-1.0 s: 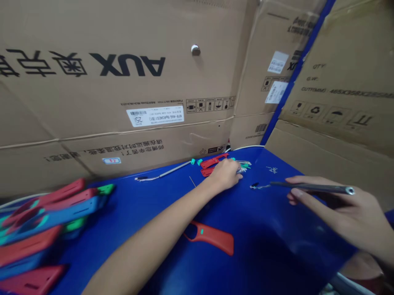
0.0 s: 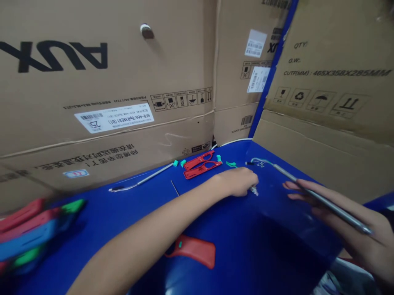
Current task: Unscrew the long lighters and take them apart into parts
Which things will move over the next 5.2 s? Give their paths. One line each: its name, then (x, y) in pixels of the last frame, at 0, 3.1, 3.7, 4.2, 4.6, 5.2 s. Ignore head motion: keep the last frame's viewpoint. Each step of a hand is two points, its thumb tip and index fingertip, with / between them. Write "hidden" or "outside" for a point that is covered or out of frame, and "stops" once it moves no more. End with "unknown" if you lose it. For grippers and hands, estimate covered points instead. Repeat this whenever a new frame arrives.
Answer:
pair of clear gas tanks: (253, 189) (252, 202) stops
red shell half with green switch: (192, 249) (192, 249) (192, 249) (171, 240) (124, 256) (124, 256)
hollow red shell half: (94, 292) (94, 292) (94, 292) (94, 292) (94, 292) outside
small clear-handled screwdriver: (175, 189) (175, 189) (164, 209) (145, 232) stops
red long lighter: outside outside outside outside (132, 291) outside
green nozzle collar: hidden outside outside outside (99, 264) (120, 252)
green plastic trigger: hidden hidden hidden hidden outside (131, 282)
metal tube with igniter wire: hidden hidden hidden hidden (99, 220) (115, 222)

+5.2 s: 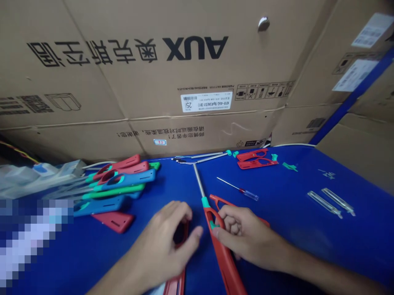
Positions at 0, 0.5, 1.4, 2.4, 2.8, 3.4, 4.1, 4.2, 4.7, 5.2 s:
red shell half with green switch: (229, 207) (229, 207) (220, 214) (233, 225) (235, 208) (236, 245) (212, 206) (220, 224) (220, 209) (217, 232)
hollow red shell half: (177, 266) (180, 276) (180, 276) (211, 233) (222, 219) (206, 249) (206, 249) (206, 249) (206, 249) (206, 236)
red long lighter: (220, 246) (196, 257) (145, 230) (163, 226) (165, 221) (172, 217) (151, 245) (153, 247) (165, 252) (170, 255)
green nozzle collar: (206, 202) (196, 220) (142, 185) (177, 208) (178, 207) (180, 208) (165, 198) (166, 199) (173, 203) (176, 207)
green plastic trigger: (214, 227) (199, 252) hidden hidden hidden hidden hidden hidden hidden hidden
metal tube with igniter wire: (199, 180) (195, 181) (136, 146) (196, 188) (196, 188) (200, 191) (173, 173) (174, 175) (178, 179) (180, 183)
left hand: (197, 232)/(192, 229) (199, 206)/(193, 227) (163, 185)/(147, 200) (186, 214)/(180, 220) (188, 216)/(181, 220) (191, 212)/(179, 223) (186, 202)/(179, 205) (185, 203)/(180, 205) (187, 207)/(183, 207) (191, 212)/(187, 212)
right hand: (212, 230)/(222, 234) (199, 276)/(198, 258) (212, 231)/(212, 221) (232, 257)/(221, 223) (243, 218)/(238, 207) (226, 227)/(229, 210) (213, 235)/(209, 224) (212, 228)/(212, 219) (227, 215)/(222, 203) (209, 246)/(213, 224)

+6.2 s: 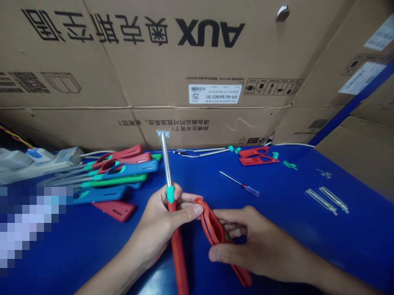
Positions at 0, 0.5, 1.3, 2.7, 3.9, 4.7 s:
red shell half with green switch: (222, 238) (219, 238) (264, 182) (280, 186) stops
hollow red shell half: (214, 238) (213, 237) (261, 184) (279, 189) stops
red long lighter: (177, 244) (177, 245) (175, 237) (172, 242) (171, 226) (173, 224)
red lighter shell half: (253, 152) (253, 152) (253, 152) (253, 152) (253, 140) (248, 150)
green nozzle collar: (171, 194) (171, 195) (169, 191) (183, 202) (181, 204) (181, 205)
metal tube with igniter wire: (166, 160) (166, 159) (166, 161) (193, 173) (198, 180) (199, 181)
left hand: (206, 207)/(179, 201) (207, 209)/(178, 203) (201, 199)/(177, 200) (201, 204)/(185, 212) (193, 201)/(180, 215) (193, 202)/(180, 216)
right hand: (209, 255)/(209, 246) (208, 258)/(217, 255) (251, 170)/(250, 178) (272, 172)/(269, 177) (249, 146)/(247, 143) (252, 155)/(243, 147)

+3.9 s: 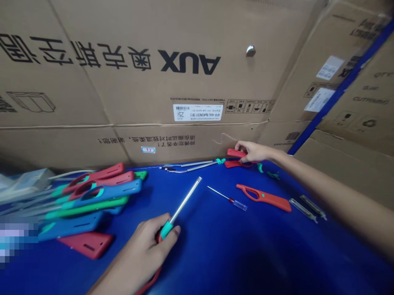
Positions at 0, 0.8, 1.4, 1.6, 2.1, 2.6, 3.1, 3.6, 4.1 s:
red shell half with green switch: (266, 197) (266, 197) (266, 197) (266, 197) (265, 197) (234, 180) (243, 183) (243, 174) (241, 175)
hollow red shell half: (265, 201) (265, 201) (265, 201) (265, 201) (265, 200) (233, 183) (243, 186) (244, 177) (241, 178)
red long lighter: (154, 258) (156, 255) (156, 257) (156, 256) (155, 255) (156, 255) (156, 259) (157, 260) (149, 274)
red lighter shell half: (238, 153) (235, 163) (235, 163) (236, 162) (240, 161) stops
left hand: (180, 224)/(165, 242) (180, 226)/(165, 244) (181, 227)/(165, 243) (182, 225)/(166, 242) (181, 226)/(164, 242) (181, 229)/(164, 243) (181, 228)/(165, 244) (182, 229)/(165, 244) (183, 224)/(177, 233)
right hand: (235, 159)/(233, 156) (239, 168)/(230, 160) (236, 167)/(232, 162) (233, 163)/(232, 161) (256, 195)/(257, 189) (241, 185)/(234, 188) (253, 192)/(255, 193) (255, 164)/(253, 168) (249, 172)/(249, 174)

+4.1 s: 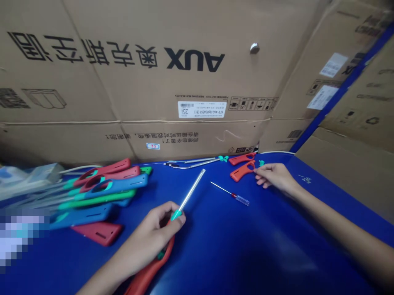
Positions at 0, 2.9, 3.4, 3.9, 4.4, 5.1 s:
red long lighter: (157, 258) hidden hidden hidden (223, 243) (212, 256)
green nozzle collar: (176, 216) (225, 227) (220, 159) (221, 162) stops
left hand: (187, 215)/(181, 223) (241, 228)/(219, 241) (226, 164)/(223, 161) (211, 161)/(208, 164) (204, 229)/(212, 216) (197, 244)/(210, 235)

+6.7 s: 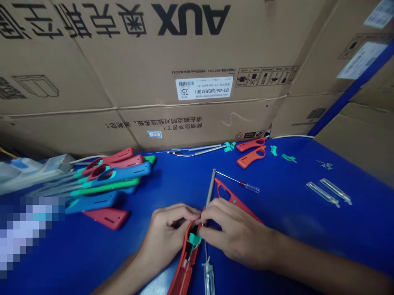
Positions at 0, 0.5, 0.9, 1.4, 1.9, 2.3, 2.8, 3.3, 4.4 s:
red long lighter: (187, 258) (182, 259) (180, 258) (177, 268) (169, 253) (165, 246) (176, 213) (176, 213) hidden
green plastic trigger: (195, 239) (197, 233) (217, 229) hidden hidden hidden hidden hidden (232, 240)
clear gas tank: (209, 279) (209, 279) (209, 279) (209, 279) (209, 279) (207, 279) (235, 252) (244, 252) (238, 230)
left hand: (201, 218)/(204, 227) (194, 215)/(197, 227) (194, 215)/(198, 223) (190, 213)/(189, 229) (183, 208)/(186, 217) (165, 199)/(180, 205) (217, 239)/(224, 240) (222, 238)/(228, 247) (213, 241)/(224, 224)
right hand: (206, 229)/(202, 234) (210, 225)/(203, 230) (227, 240)/(227, 242) (191, 240)/(196, 243) (199, 225)/(196, 231) (204, 254)/(210, 246) (230, 254)/(237, 258) (243, 251)/(238, 254) (237, 232)/(234, 232)

